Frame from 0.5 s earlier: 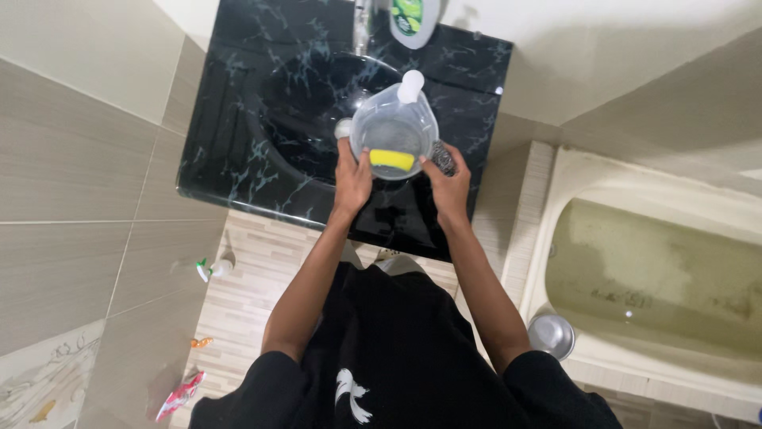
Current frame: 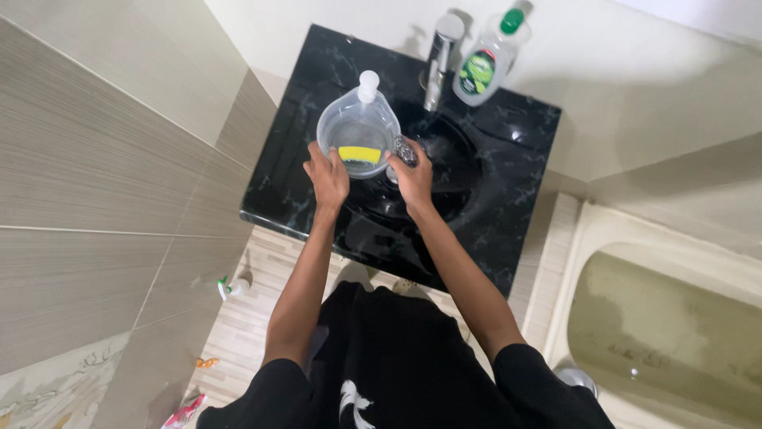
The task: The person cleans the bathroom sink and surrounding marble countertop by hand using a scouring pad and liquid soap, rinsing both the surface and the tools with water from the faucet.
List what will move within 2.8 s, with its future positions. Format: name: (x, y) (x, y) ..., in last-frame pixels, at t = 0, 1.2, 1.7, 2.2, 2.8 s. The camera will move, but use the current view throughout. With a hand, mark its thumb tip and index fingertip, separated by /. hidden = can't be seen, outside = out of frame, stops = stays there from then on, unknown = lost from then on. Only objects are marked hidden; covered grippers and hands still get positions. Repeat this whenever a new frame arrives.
clear plastic pump container with yellow sponge: (358, 132) (322, 46) stops
steel wool scouring pad: (405, 151) (374, 108) (495, 110) (502, 101) (500, 134)
dish soap bottle with green cap: (486, 62) (486, 62) (486, 62) (488, 60) (489, 99)
left hand: (333, 149)/(326, 142) (293, 66)/(278, 59) (400, 108)/(395, 88) (496, 89)/(465, 46) (497, 120)/(472, 85)
right hand: (387, 153)/(396, 139) (359, 105)/(366, 101) (480, 105)/(498, 102) (492, 99)/(498, 86) (486, 135)/(495, 122)

